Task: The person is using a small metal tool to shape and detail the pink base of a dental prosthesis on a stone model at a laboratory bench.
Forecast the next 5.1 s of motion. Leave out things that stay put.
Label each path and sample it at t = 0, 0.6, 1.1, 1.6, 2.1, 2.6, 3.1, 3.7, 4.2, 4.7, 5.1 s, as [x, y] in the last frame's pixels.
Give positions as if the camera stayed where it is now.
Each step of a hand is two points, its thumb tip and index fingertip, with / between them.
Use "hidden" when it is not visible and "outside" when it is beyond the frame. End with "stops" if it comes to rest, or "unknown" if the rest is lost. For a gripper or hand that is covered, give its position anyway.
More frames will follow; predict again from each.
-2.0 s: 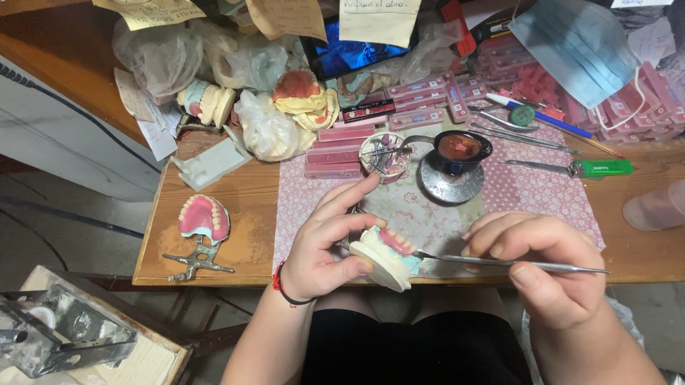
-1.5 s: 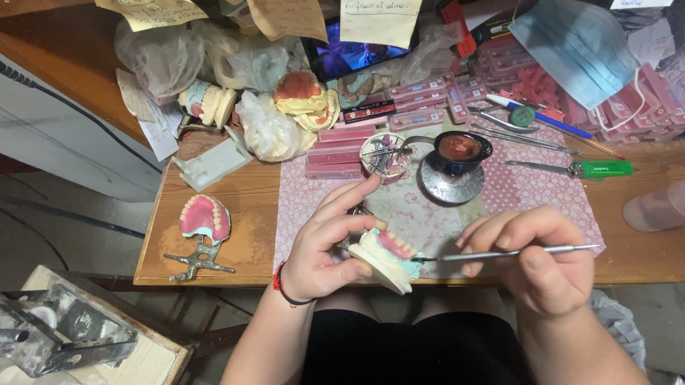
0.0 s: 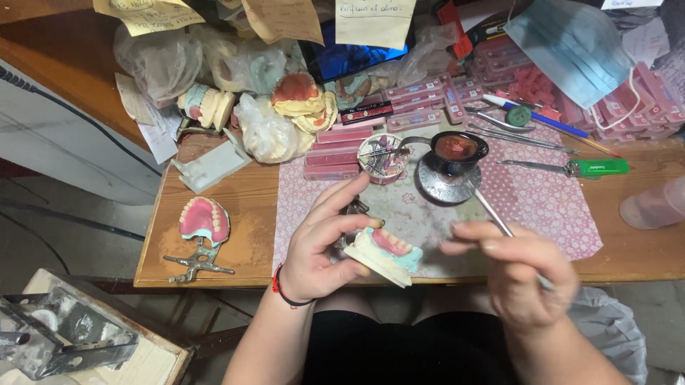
lower denture model on metal articulator frame: [384, 255] [381, 257] [394, 265] [386, 258] [378, 261] [332, 228] [376, 248] stops
thin metal wax spatula: [505, 231] [452, 232] [466, 238] [458, 242] [477, 238] [557, 197] [524, 172] [485, 237] [454, 280] [538, 220] [523, 164]
left hand: [364, 269]/[375, 221] [369, 269]/[364, 223] [388, 261]/[383, 222] [396, 271]/[387, 227] [393, 261]/[385, 239] [352, 247]/[320, 206] [388, 260]/[381, 224] [394, 268]/[386, 231] stops
right hand: [514, 274]/[489, 248] [410, 289]/[443, 263] [421, 296]/[454, 273] [403, 288]/[438, 263] [406, 302]/[442, 267] [555, 194]/[545, 179] [525, 166]/[518, 163] [502, 237]/[488, 233] [449, 285]/[438, 273] [525, 200]/[530, 211] [527, 157]/[520, 157]

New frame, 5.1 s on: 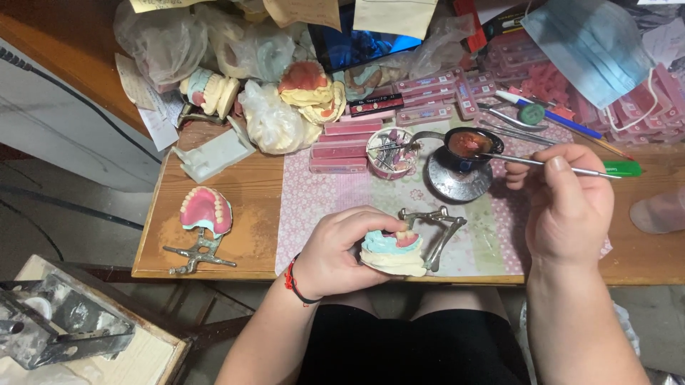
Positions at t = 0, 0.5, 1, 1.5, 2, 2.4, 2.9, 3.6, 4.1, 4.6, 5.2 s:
lower denture model on metal articulator frame: [392, 252] [394, 265] [395, 268] [395, 268] [394, 268] [393, 266] stops
thin metal wax spatula: [546, 165] [507, 243] [506, 273] [510, 258] [514, 251] [572, 192] [555, 161] [497, 231] [500, 226] [505, 224] [492, 247]
left hand: [405, 268]/[403, 229] [407, 281]/[407, 241] [408, 278]/[410, 246] [406, 280]/[411, 245] [406, 278]/[410, 245] [404, 279]/[406, 244] [402, 280]/[402, 242] [402, 283]/[404, 243] [401, 283]/[402, 245] [400, 283]/[403, 246] [401, 277]/[402, 242]
right hand: [552, 157]/[543, 157] [524, 237]/[509, 238] [509, 280]/[496, 271] [512, 262]/[504, 259] [518, 254]/[510, 254] [576, 192]/[565, 185] [562, 148]/[555, 156] [511, 224]/[495, 222] [514, 223]/[500, 217] [520, 218]/[506, 213] [505, 249]/[490, 241]

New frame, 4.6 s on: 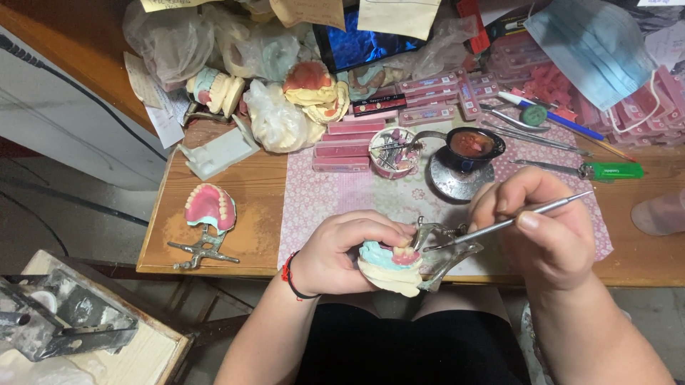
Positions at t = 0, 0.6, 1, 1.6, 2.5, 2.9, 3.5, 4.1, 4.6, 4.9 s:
lower denture model on metal articulator frame: [391, 267] [390, 263] [391, 258] [390, 241] [386, 238] stops
thin metal wax spatula: [506, 222] [493, 246] [507, 280] [540, 166] [460, 279] [459, 279] [571, 181] [585, 192] [612, 191] [580, 193]
left hand: [401, 281]/[404, 244] [402, 275]/[403, 240] [407, 271]/[403, 235] [401, 241]/[389, 217] [395, 237]/[388, 214] [397, 238]/[385, 214] [394, 235]/[379, 216] [398, 237]/[378, 216] [397, 237]/[378, 216] [402, 241]/[379, 215]
right hand: [522, 217]/[508, 212] [507, 248]/[492, 240] [500, 291]/[479, 275] [553, 156]/[539, 158] [466, 293]/[450, 275] [468, 298]/[452, 277] [564, 173]/[566, 171] [594, 194]/[581, 179] [614, 188]/[601, 177] [556, 210]/[568, 172]

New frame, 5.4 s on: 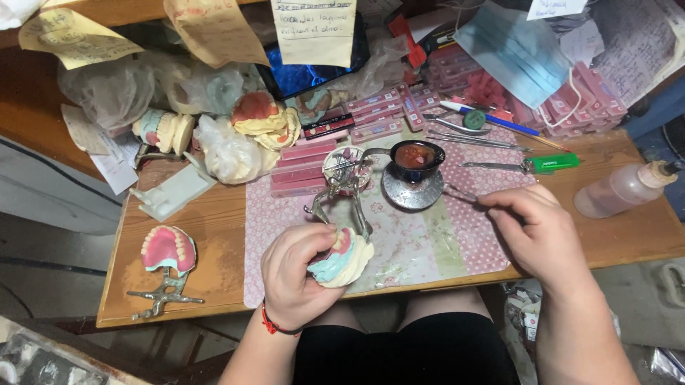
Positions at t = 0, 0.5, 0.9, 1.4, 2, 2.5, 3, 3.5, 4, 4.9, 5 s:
lower denture model on metal articulator frame: [341, 258] [343, 257] [340, 258] [340, 257] [341, 255] [338, 253] [340, 254] [343, 255] [342, 253] [358, 294] [364, 296]
small piece of pink wax: hidden hidden hidden hidden [476, 101] [419, 152] stops
round green cap: [474, 120] [474, 120] [474, 120] [474, 120] [474, 120] [463, 117] [453, 114] [478, 90] [484, 81] [464, 115] [464, 115]
blue and white pen: [490, 119] [490, 119] [490, 119] [490, 119] [490, 119] [490, 119] [490, 119] [479, 102] [481, 107] [491, 119] [491, 119]
left hand: [354, 259]/[332, 237] [357, 258]/[332, 236] [353, 260]/[330, 236] [347, 257]/[330, 238] [353, 257]/[331, 236] [352, 256]/[329, 234] [355, 256]/[329, 234] [357, 258]/[332, 234] [357, 255]/[332, 232] [350, 315]/[358, 281] [370, 290]/[368, 290]
right hand: [493, 211]/[484, 202] [506, 159]/[504, 156] [516, 97]/[506, 97] [514, 110]/[515, 112] [472, 111]/[489, 111] [425, 134]/[427, 135] [454, 122]/[454, 98] [483, 93]/[486, 82] [494, 88]/[492, 78] [401, 248]/[377, 220] [394, 240]/[361, 221]

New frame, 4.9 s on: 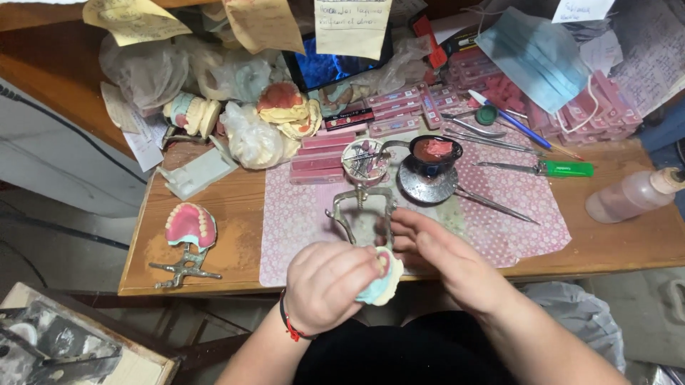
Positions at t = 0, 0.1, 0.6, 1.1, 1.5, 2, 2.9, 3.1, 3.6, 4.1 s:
lower denture model on metal articulator frame: [379, 275] [382, 280] [366, 259] [356, 272] [377, 276] [350, 258] [350, 223] [354, 217] stops
thin metal wax spatula: [493, 204] [493, 204] [493, 204] [493, 204] [493, 204] [496, 206] [513, 172] [495, 171] [503, 191] [537, 203]
left hand: [371, 293]/[380, 263] [390, 273]/[389, 272] [364, 323]/[305, 233] [366, 303]/[343, 207] [354, 306]/[373, 228] [324, 269]/[338, 211] [321, 224]/[341, 194] [331, 222]/[342, 183] [332, 224]/[339, 191] [336, 222]/[341, 194]
right hand: [419, 237]/[395, 212] [413, 229]/[380, 211] [418, 204]/[394, 210] [403, 220]/[383, 224] [407, 219]/[387, 218] [505, 201]/[517, 200] [498, 169]/[503, 174] [478, 166]/[480, 159] [490, 198]/[497, 187] [527, 201]/[519, 182]

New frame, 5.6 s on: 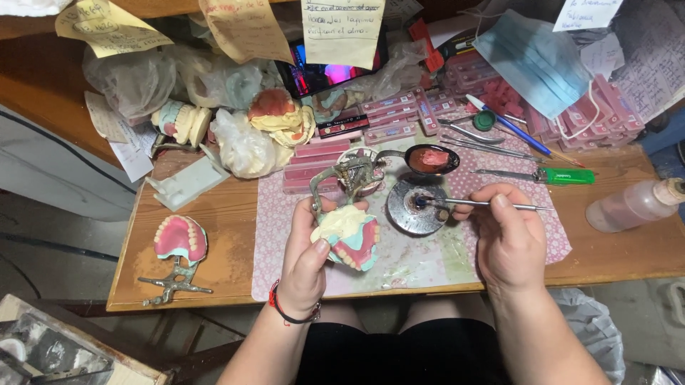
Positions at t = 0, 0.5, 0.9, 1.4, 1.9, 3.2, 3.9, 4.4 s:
thin metal wax spatula: [484, 203] [489, 211] [478, 218] [478, 217] [486, 215] [488, 202] stops
right hand: [497, 199]/[478, 194] [498, 200]/[477, 203] [489, 207]/[467, 211] [488, 205]/[468, 212] [495, 204]/[474, 209] [502, 195]/[486, 196] stops

